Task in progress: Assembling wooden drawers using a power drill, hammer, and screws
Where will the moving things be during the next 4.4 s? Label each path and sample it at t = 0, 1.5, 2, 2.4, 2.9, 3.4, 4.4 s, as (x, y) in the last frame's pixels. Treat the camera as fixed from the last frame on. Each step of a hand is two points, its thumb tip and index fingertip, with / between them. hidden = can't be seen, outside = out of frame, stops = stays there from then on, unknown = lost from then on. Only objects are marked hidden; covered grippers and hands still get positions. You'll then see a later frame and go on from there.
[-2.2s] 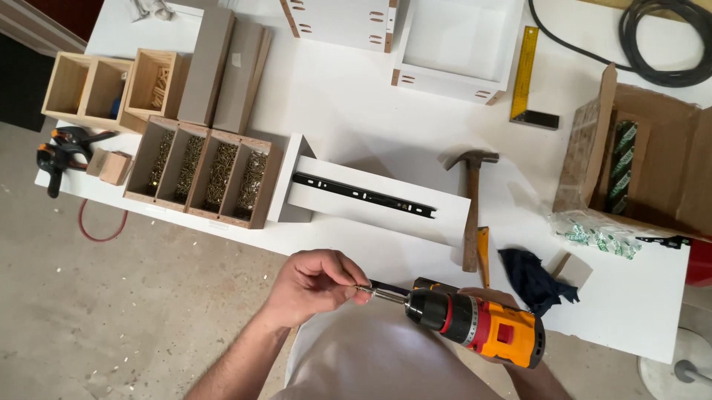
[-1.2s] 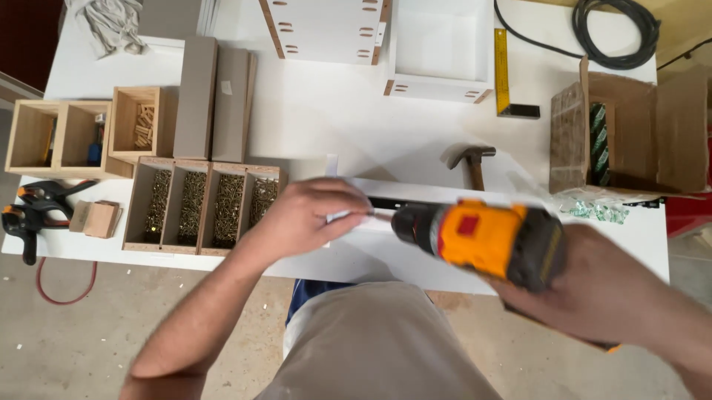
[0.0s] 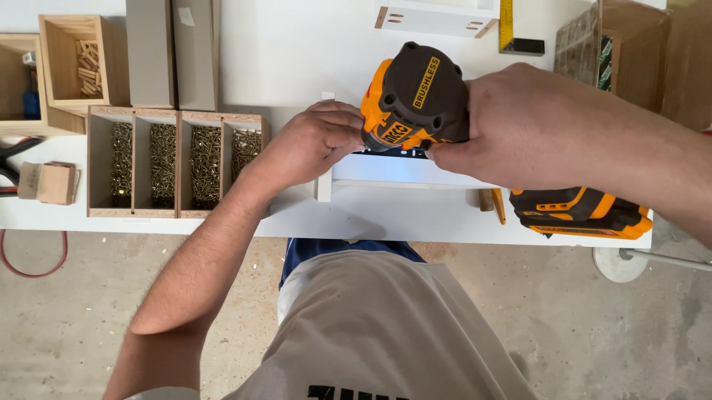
orange cordless drill: (428, 111) (427, 110) (426, 110) (418, 117) (415, 124) (414, 127) (412, 130)
white drawer with gray front and black slide: (384, 169) (384, 169) (374, 173) (362, 163) (360, 169) stops
left hand: (367, 147)/(367, 146) (369, 146)/(369, 146) (338, 143)/(334, 83) (334, 151)/(326, 84) (330, 152)/(327, 88) stops
right hand: (438, 149)/(482, 148) (440, 151)/(473, 145) (447, 155)/(475, 153) (448, 157)/(485, 163) (445, 158)/(477, 162) (448, 153)/(466, 157) (454, 147)/(470, 153)

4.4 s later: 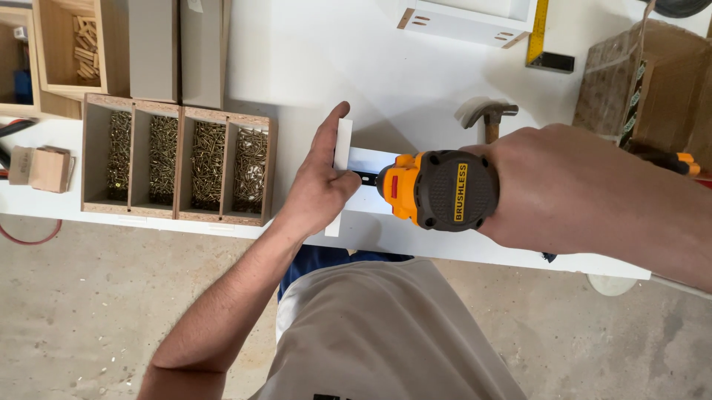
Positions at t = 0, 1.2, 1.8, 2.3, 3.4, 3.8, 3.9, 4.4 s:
orange cordless drill: (445, 190) (589, 180) (583, 172) stops
white drawer with gray front and black slide: (369, 183) (424, 187) (421, 203) (418, 187) (443, 175) (467, 188) (430, 203) (416, 180)
left hand: (343, 179)/(345, 106) (314, 153)/(322, 124) (277, 187)/(303, 190) (330, 100)/(347, 113) (308, 128)/(341, 85) (424, 156)/(409, 78) (465, 175)/(461, 70) (422, 87)/(397, 93)
right hand: (486, 205)/(501, 210) (568, 169)/(580, 170) (556, 199)/(564, 204) (528, 161)/(488, 158) (557, 159)/(485, 150) (502, 161)/(443, 154) (499, 157)/(440, 149) (492, 149)/(424, 157)

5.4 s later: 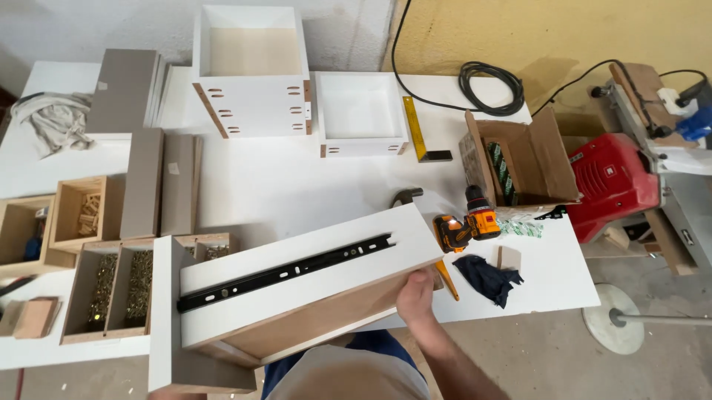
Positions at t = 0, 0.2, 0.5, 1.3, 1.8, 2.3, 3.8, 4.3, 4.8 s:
white drawer with gray front and black slide: (295, 294) (307, 299) outside outside outside hidden hidden hidden hidden
left hand: (236, 259)/(250, 248) (208, 316)/(224, 291) outside outside outside unknown
right hand: (427, 273)/(411, 241) (406, 247)/(385, 237) (306, 277)/(290, 293) outside outside unknown

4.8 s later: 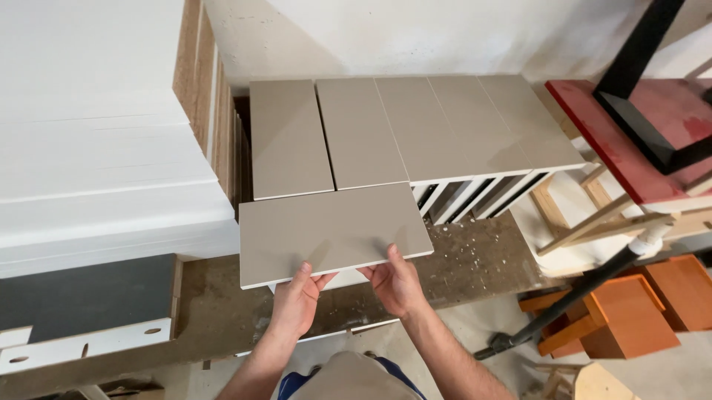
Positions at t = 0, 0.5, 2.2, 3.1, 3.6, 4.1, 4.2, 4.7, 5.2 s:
left hand: (308, 263)/(304, 241) (300, 267)/(311, 267) outside unknown
right hand: (392, 246)/(374, 232) (363, 284)/(376, 245) unknown

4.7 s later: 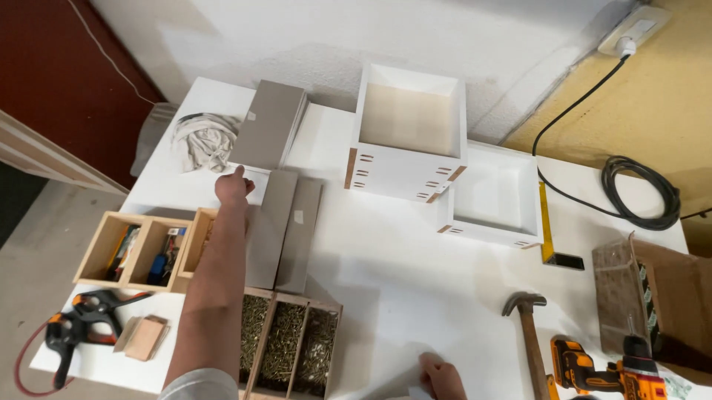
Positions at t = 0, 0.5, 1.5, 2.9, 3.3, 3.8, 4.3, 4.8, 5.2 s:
gray drawer front panel: (266, 124) (261, 124) (289, 188) (429, 393) (424, 387) stops
yellow scraper: (552, 388) (552, 388) (552, 388) (552, 388) (552, 388) (549, 390) (561, 395) outside outside
small white sticker: (251, 116) (246, 111) (268, 162) (443, 371) (434, 366) stops
left hand: (241, 166)/(244, 177) (242, 153)/(240, 160) (219, 224)/(223, 211) (393, 375)/(369, 369) (386, 368)/(363, 352) (429, 378)/(432, 371) (436, 369)/(438, 363) stops
right hand: (421, 357)/(424, 382) (421, 363)/(428, 383) (423, 364)/(426, 380) outside (481, 399)/(489, 396) outside outside (455, 385)/(456, 384) (456, 385)/(458, 384)

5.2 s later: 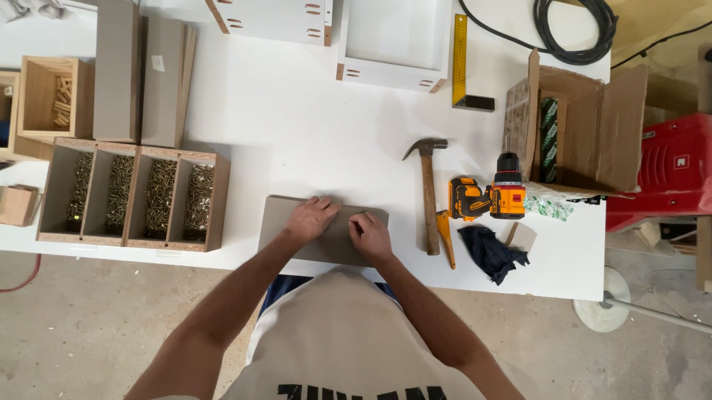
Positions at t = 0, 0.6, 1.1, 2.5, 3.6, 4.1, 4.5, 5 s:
yellow scraper: (445, 236) (448, 224) (387, 225) (376, 212) (400, 221) (451, 253) stops
dark blue cloth: (492, 252) (492, 252) (492, 252) (492, 252) (492, 252) (489, 246) (506, 265) (346, 241)
left hand: (334, 214)/(337, 207) (330, 225)/(318, 197) (335, 232)/(315, 196) (336, 211)/(330, 210) (277, 252)/(263, 259) unknown
right hand: (349, 222)/(351, 221) (453, 239)/(460, 234) (393, 235)/(392, 215) (368, 214)/(366, 228) (407, 234)/(407, 232) (481, 252)/(491, 241) (517, 260)/(523, 259) (346, 225)/(350, 221)

